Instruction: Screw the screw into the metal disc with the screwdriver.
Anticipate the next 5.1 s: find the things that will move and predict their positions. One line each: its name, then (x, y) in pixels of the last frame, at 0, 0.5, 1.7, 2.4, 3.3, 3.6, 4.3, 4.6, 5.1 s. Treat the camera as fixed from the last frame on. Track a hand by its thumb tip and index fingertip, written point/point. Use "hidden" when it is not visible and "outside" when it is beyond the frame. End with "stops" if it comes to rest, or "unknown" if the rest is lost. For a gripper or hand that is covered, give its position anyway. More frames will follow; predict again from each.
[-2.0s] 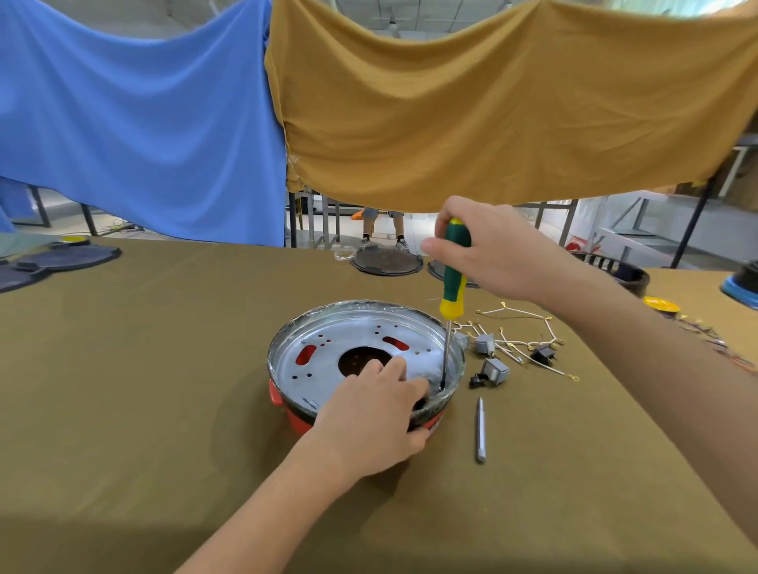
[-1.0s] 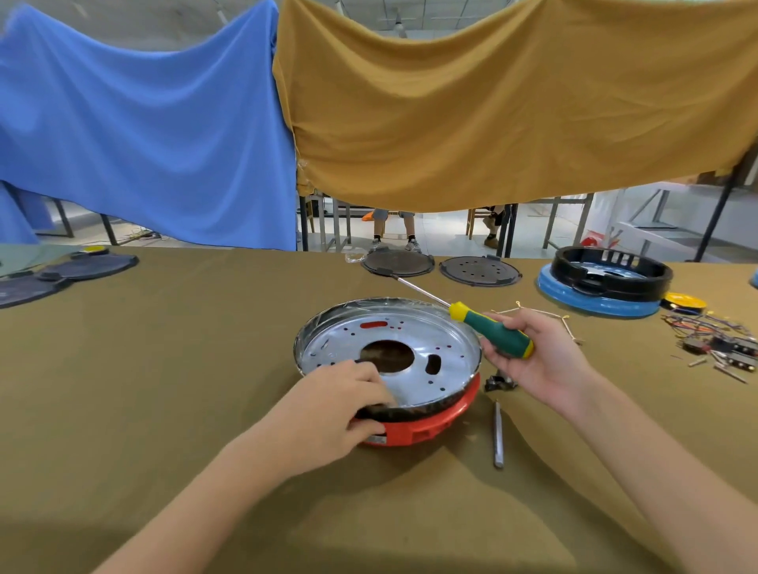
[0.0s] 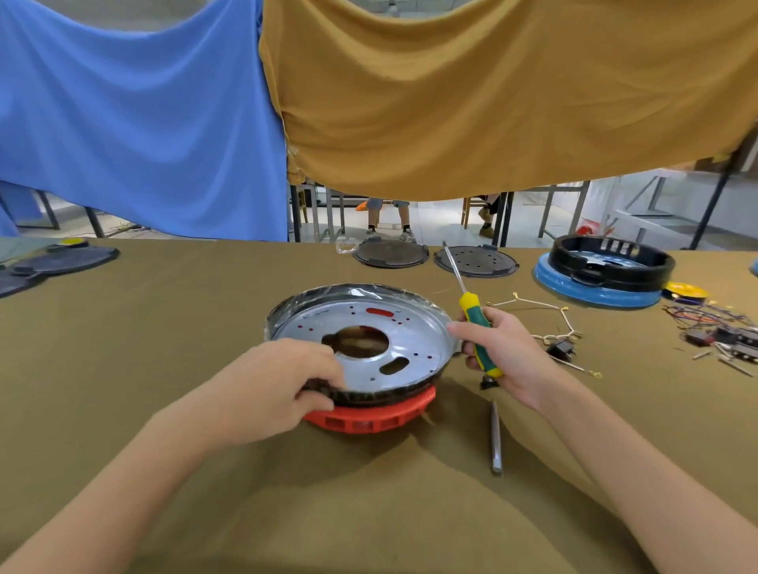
green and yellow screwdriver: (475, 317) (564, 319) (449, 295) (425, 311) (420, 320) (417, 325) stops
small silver screw: hidden hidden (414, 331) (428, 366) hidden hidden (431, 371) stops
left hand: (333, 400)/(335, 399) (421, 375)/(421, 353) (391, 389)/(374, 368) (387, 385)/(375, 363) (359, 354)/(364, 345) (357, 353)/(360, 350) (356, 353)/(362, 354) stops
right hand: (444, 325)/(455, 327) (538, 341)/(553, 335) (418, 333)/(439, 311) (424, 361)/(430, 343) (423, 370)/(423, 348) (425, 376)/(422, 355) (421, 364)/(420, 347) (422, 369)/(418, 350) (423, 371)/(416, 350)

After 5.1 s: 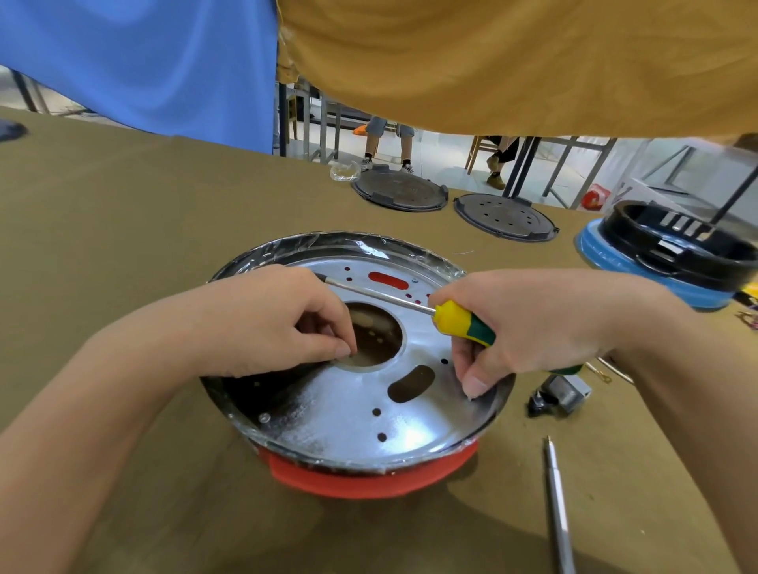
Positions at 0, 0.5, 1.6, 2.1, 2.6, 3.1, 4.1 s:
metal disc with red ring: (359, 359) (357, 355) (301, 296) (280, 234) (270, 236) (272, 235) (308, 277)
green and yellow screwdriver: (461, 322) (480, 301) (538, 255) (545, 232) (526, 237) (527, 237) (514, 171)
small silver screw: (470, 398) (471, 396) (471, 396) (471, 396) (393, 252) (393, 253) (430, 288)
left hand: (352, 346)/(361, 357) (352, 346)/(360, 358) (350, 319)/(314, 316) (336, 261)/(297, 273) (327, 256)/(289, 270) (328, 256)/(291, 270) (349, 293)/(326, 302)
right hand: (457, 393)/(451, 358) (459, 370)/(464, 338) (545, 271)/(511, 236) (561, 229)/(502, 212) (548, 233)/(496, 226) (552, 230)/(498, 225) (535, 103)/outside

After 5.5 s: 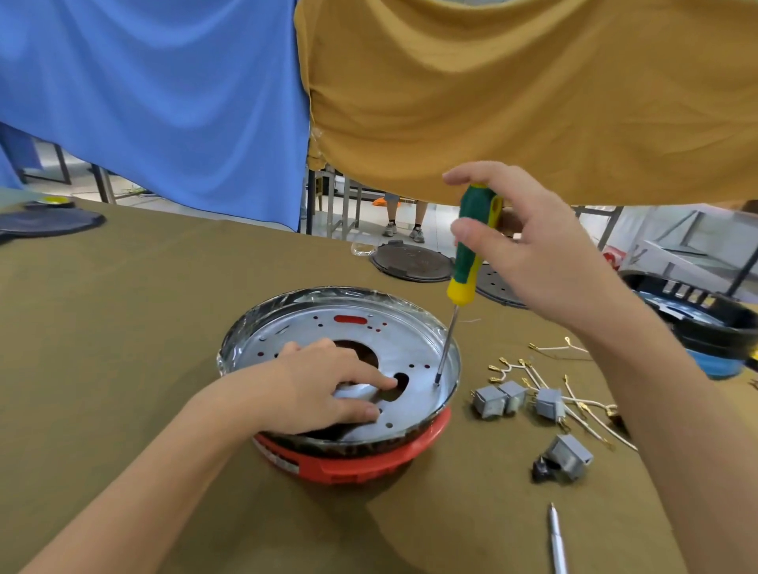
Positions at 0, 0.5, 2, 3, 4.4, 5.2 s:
right hand: (456, 216)/(445, 186) (450, 207)/(474, 200) (440, 215)/(473, 201) (478, 200)/(465, 187) (455, 213)/(462, 182) (459, 221)/(465, 187)

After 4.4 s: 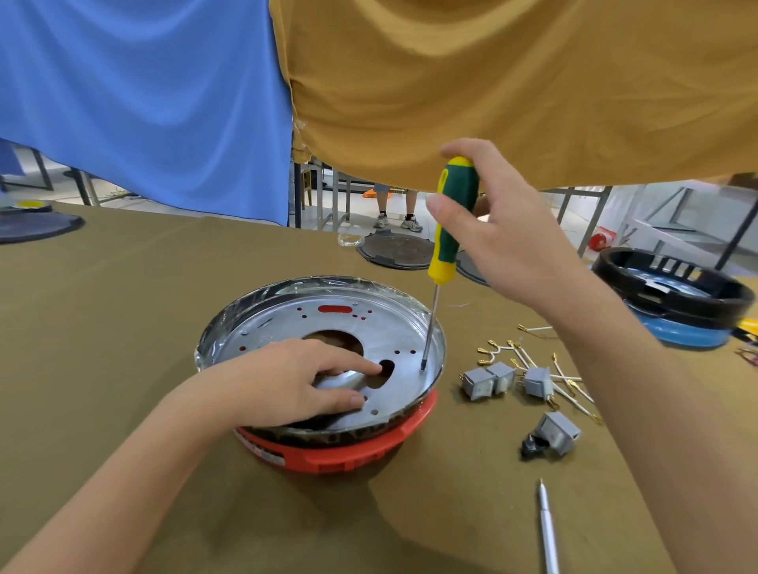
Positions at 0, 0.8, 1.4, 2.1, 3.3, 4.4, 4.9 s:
metal disc with red ring: (322, 367) (322, 368) (326, 367) (326, 364) (297, 292) (330, 394) (333, 396)
green and yellow screwdriver: (444, 260) (445, 262) (431, 262) (540, 304) (485, 456) (511, 503) (511, 503)
left hand: (373, 392)/(396, 361) (370, 394)/(394, 362) (369, 392)/(393, 360) (371, 352)/(359, 364) (170, 257)/(212, 278) (246, 340)/(258, 357) (244, 361)/(255, 341)
right hand: (430, 192)/(436, 160) (435, 201)/(440, 165) (413, 202)/(452, 176) (584, 290)/(620, 284) (469, 411)/(468, 386) (428, 460)/(425, 410) (425, 451)/(435, 399)

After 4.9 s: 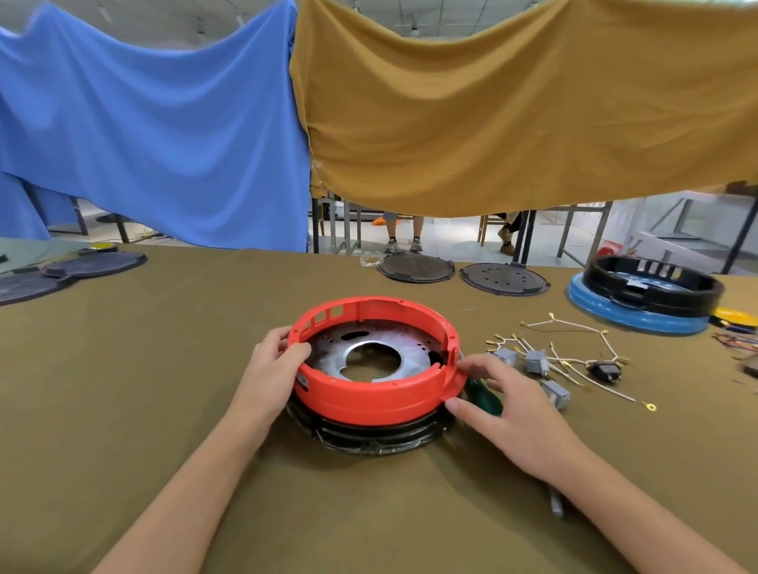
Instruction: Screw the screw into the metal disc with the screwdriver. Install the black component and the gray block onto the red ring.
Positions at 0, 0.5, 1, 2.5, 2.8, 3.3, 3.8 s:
metal disc with red ring: (374, 373) (379, 375) (380, 390) (390, 398) (391, 398) (402, 414) (406, 411)
black socket component: (605, 372) (605, 372) (605, 372) hidden (588, 350) (470, 302) (406, 282)
left hand: (309, 346)/(315, 332) (258, 317)/(295, 356) (258, 318)/(277, 335) (308, 335)/(325, 337) (308, 336)/(325, 339) (323, 333)/(333, 347) (394, 297)/(398, 289)
right hand: (448, 403)/(452, 367) (474, 375)/(469, 363) (461, 361)/(468, 328) (588, 360)/(592, 332) (584, 355)/(583, 345) (476, 285)/(442, 301) (403, 291)/(401, 283)

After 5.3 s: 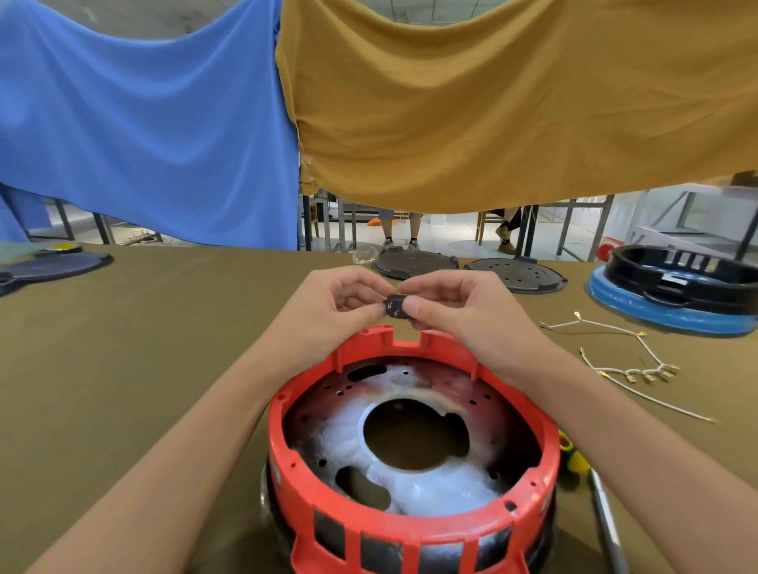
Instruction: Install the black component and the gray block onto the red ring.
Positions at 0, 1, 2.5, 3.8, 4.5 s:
black socket component: (397, 307) (408, 308) (396, 323) (401, 335) (401, 340)
left hand: (387, 310)/(393, 294) (383, 326)/(394, 329) (372, 326)/(394, 332) (385, 329)/(397, 315) (377, 332)/(399, 327)
right hand: (405, 304)/(398, 290) (413, 294)/(399, 307) (404, 310)/(383, 311) (422, 295)/(410, 303) (396, 320)/(398, 337)

